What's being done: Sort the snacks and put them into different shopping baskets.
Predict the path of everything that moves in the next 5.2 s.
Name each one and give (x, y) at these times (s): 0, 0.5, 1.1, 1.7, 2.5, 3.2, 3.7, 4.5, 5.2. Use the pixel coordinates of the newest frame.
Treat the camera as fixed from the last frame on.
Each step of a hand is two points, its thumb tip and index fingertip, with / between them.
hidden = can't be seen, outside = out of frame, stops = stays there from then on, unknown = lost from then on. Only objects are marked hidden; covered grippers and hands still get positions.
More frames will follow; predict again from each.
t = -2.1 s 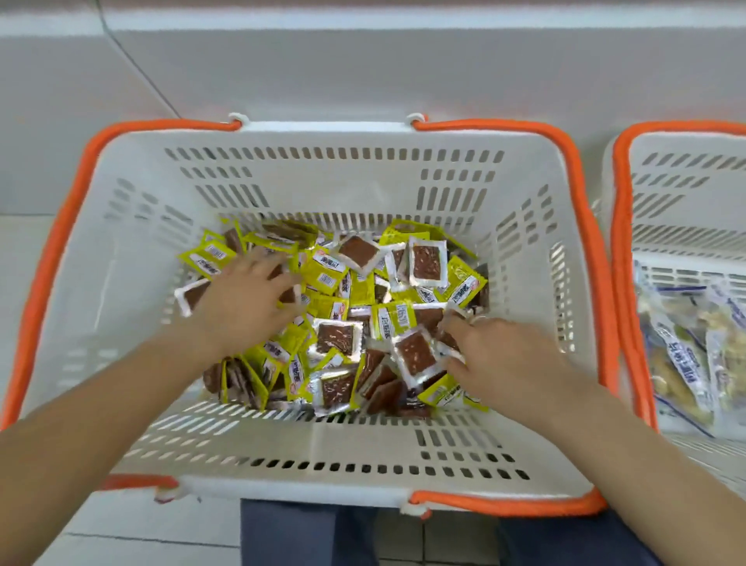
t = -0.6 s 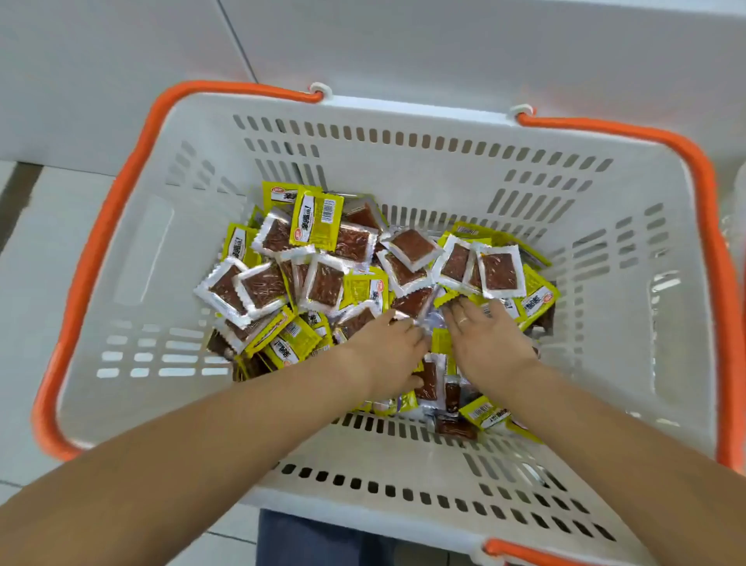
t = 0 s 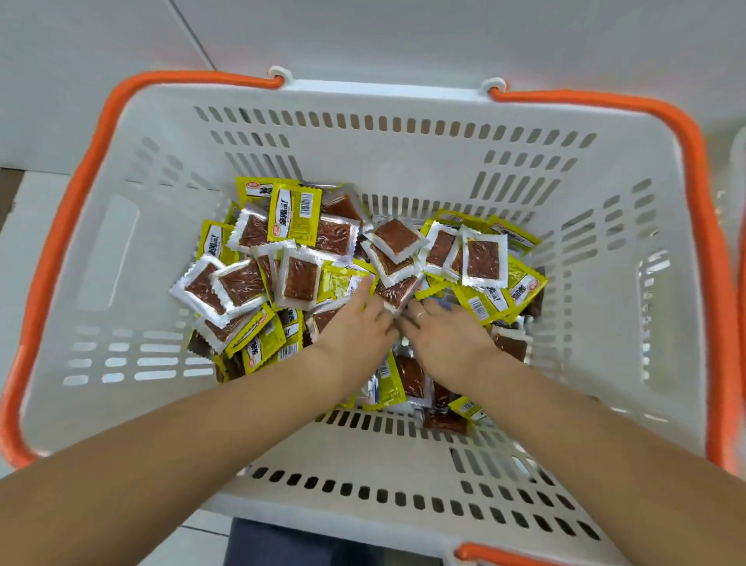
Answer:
clear and purple fish snack packet: hidden (410, 319) (377, 311) (315, 229) (315, 323) (288, 294) (350, 282) hidden hidden
clear and purple fish snack packet: hidden hidden hidden (436, 302) (354, 285) (317, 250) (308, 257) (290, 220) (289, 213)
clear and purple fish snack packet: hidden hidden hidden hidden hidden hidden (458, 313) (328, 271) (325, 265)
pile of small yellow and brown snack packets: (361, 301) (361, 301) (362, 304) (363, 318) (363, 318) (363, 317) stops
left hand: (375, 347)/(390, 316) (371, 343)/(385, 334) (351, 281)/(353, 282) (262, 207)/(265, 217) (350, 292)/(348, 264) (311, 251)/(302, 219) (307, 256)/(310, 242) (320, 249)/(322, 232) (317, 240)/(319, 225)
right hand: (415, 334)/(396, 303) (448, 342)/(429, 311) (448, 326)/(434, 319) (421, 269)/(458, 287) (417, 273)/(424, 264) (442, 334)/(402, 294) (449, 260)/(435, 249) (424, 307)/(415, 309) (422, 396)/(430, 343)

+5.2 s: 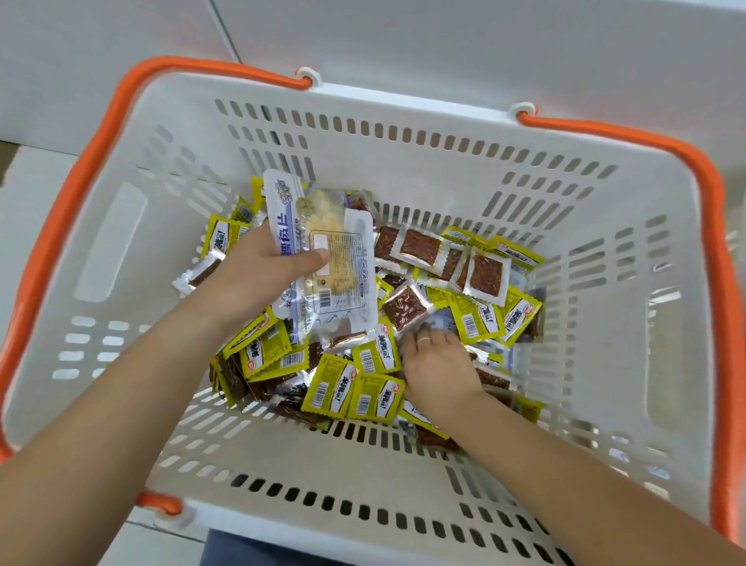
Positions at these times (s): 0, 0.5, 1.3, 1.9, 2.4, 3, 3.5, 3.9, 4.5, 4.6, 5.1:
clear and purple fish snack packet: (303, 216) (306, 215) (424, 184) hidden hidden hidden hidden hidden hidden hidden hidden
clear and purple fish snack packet: (335, 272) (334, 273) (494, 277) hidden hidden hidden hidden hidden hidden hidden hidden
clear and purple fish snack packet: hidden hidden (658, 315) outside hidden hidden hidden hidden hidden hidden hidden
clear and purple fish snack packet: hidden hidden hidden hidden hidden hidden (488, 298) (473, 283) (436, 303) (426, 305) (385, 286)
pile of small yellow and brown snack packets: (367, 321) (365, 323) (383, 327) (383, 327) (383, 327) (360, 313) (359, 315) (359, 314) (361, 315) (361, 317) (364, 327)
left hand: (329, 246)/(332, 231) (329, 244)/(323, 237) (500, 294)/(435, 223) outside (419, 322)/(431, 323) (366, 317)/(367, 298) (368, 288)/(372, 276) (383, 310)/(386, 297) (412, 293)/(405, 265) (443, 325)/(429, 270) (364, 300)/(376, 270)
right hand: (418, 410)/(429, 357) (400, 379)/(412, 325) outside outside outside (465, 275)/(502, 264) (416, 297)/(428, 334) (465, 294)/(505, 274) (424, 295)/(442, 274) (414, 293)/(429, 275) (451, 325)/(473, 277)

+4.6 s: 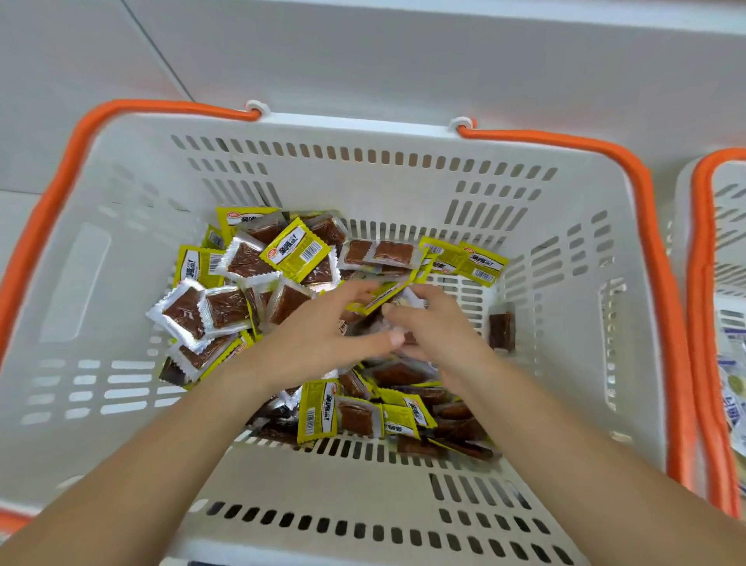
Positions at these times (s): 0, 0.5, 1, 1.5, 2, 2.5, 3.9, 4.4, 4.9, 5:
clear and purple fish snack packet: (394, 315) (352, 300) (323, 264) (349, 260) (263, 227) (256, 218) (66, 229) (68, 226) (60, 222) (52, 222)
clear and purple fish snack packet: hidden (421, 311) (399, 291) (380, 277) (301, 228) (297, 222) (135, 217) (137, 218) (131, 213) (130, 213)
pile of small yellow and brown snack packets: (329, 333) (332, 342) (332, 342) (332, 342) (333, 340) (329, 341) (340, 337) (347, 315) (368, 333) (364, 335)
left hand: (406, 334)/(393, 281) (335, 315)/(346, 285) (315, 278)/(326, 252) (378, 279)/(371, 280) (295, 236)/(278, 231) (289, 227)/(272, 217) (137, 240)/(107, 226) (133, 244)/(113, 224) (132, 238)/(109, 221) (130, 237)/(100, 227)
right hand: (382, 304)/(398, 285) (425, 332)/(443, 283) (412, 268)/(411, 272) (396, 235)/(401, 236) (394, 413)/(364, 354) (386, 354)/(356, 305) (396, 409)/(391, 355) (202, 341)/(210, 297) (395, 345)/(387, 308) (398, 339)/(411, 318)

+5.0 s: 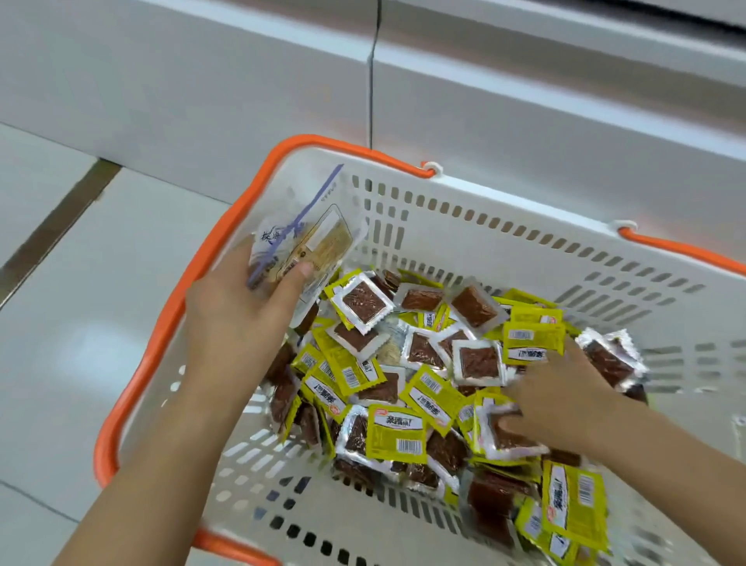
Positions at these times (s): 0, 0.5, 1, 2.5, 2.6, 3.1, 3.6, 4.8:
clear and purple fish snack packet: (390, 345) (384, 350) (420, 350) hidden hidden hidden hidden hidden
clear and purple fish snack packet: hidden hidden hidden hidden hidden hidden (389, 328) (462, 339)
pile of small yellow and brown snack packets: (449, 391) (452, 390) (452, 403) (452, 403) (452, 403) (453, 400) (478, 419) (496, 432)
left hand: (307, 261)/(288, 246) (315, 265)/(298, 262) (311, 267)/(298, 237) (345, 343)/(331, 318) (350, 328)/(327, 298) (391, 295)/(354, 280) (474, 403)/(472, 366) (460, 322)/(457, 312)
right hand: (494, 407)/(501, 386) (378, 363)/(392, 316) (427, 339)/(440, 352) (685, 565)/(680, 549) (581, 471)/(562, 437) (454, 407)/(455, 369) (547, 357)/(531, 330) (474, 363)/(489, 314)

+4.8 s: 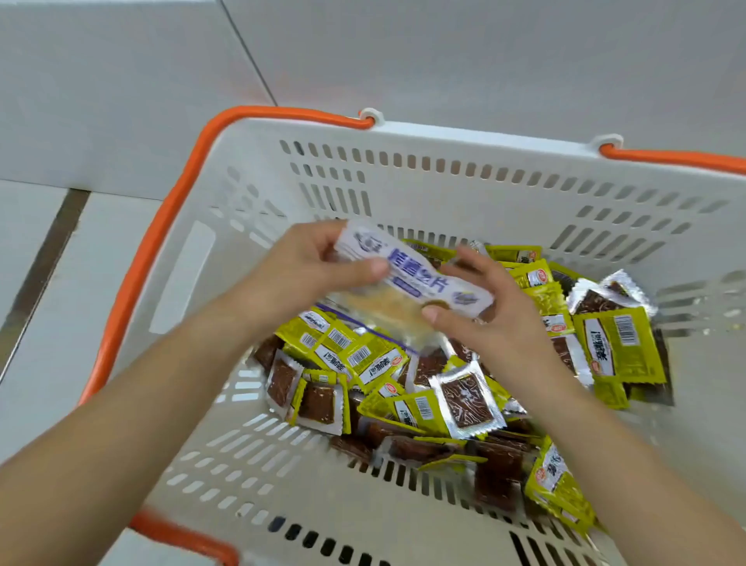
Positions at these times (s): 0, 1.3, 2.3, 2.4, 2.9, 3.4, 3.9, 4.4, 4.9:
clear and purple fish snack packet: (399, 289) (458, 308) (495, 304) (495, 303) (492, 305) (496, 298) (492, 294) hidden hidden
pair of clear and purple fish snack packets: hidden hidden hidden hidden hidden (345, 271) (314, 245) outside hidden
pile of small yellow and brown snack packets: (466, 379) (466, 379) (458, 382) (458, 381) (460, 383) (454, 394) stops
left hand: (391, 271)/(391, 261) (396, 283)/(393, 292) (370, 312)/(354, 323) (375, 327)/(352, 334) (357, 347)/(348, 348) (308, 252)/(304, 264) (257, 201)/(265, 211) outside outside
right hand: (422, 312)/(440, 257) (470, 284)/(472, 270) (501, 274)/(513, 263) (503, 273)/(515, 262) (498, 280)/(507, 267) (501, 269)/(533, 257) (498, 266)/(504, 259) unknown

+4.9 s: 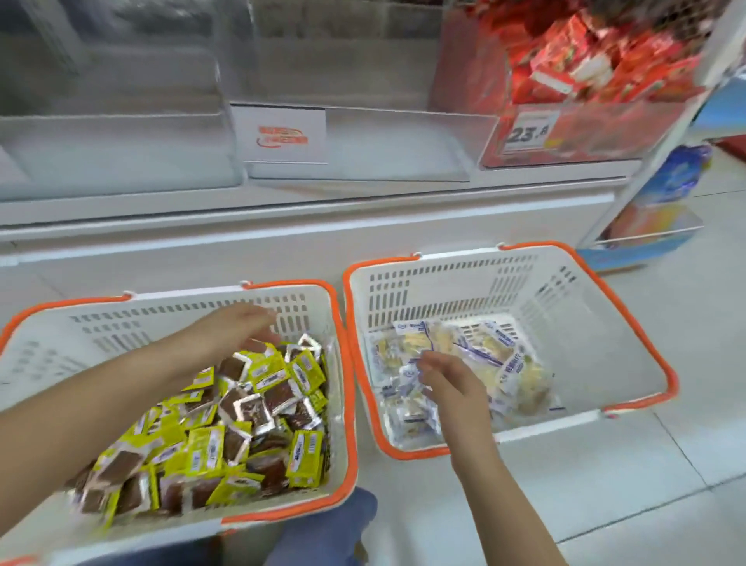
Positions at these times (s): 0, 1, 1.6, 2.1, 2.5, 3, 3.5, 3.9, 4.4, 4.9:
pile of small yellow and brown snack packets: (216, 426) (250, 402) (249, 403) (251, 411) (232, 416) (249, 405) (234, 421) (210, 433) (214, 435) (207, 432)
left hand: (284, 316)/(283, 325) outside outside outside outside (111, 420)/(114, 403) (248, 380)/(242, 355) (141, 472)/(138, 470) (170, 411)/(181, 398) (144, 393)/(155, 385)
right hand: (423, 370)/(417, 356) (160, 445)/(117, 449) (181, 482)/(217, 452) (238, 489)/(257, 453) (174, 432)/(176, 402) (227, 471)/(227, 441) (279, 363)/(300, 338) (180, 450)/(200, 415) (254, 378)/(280, 359) (177, 458)/(174, 423)

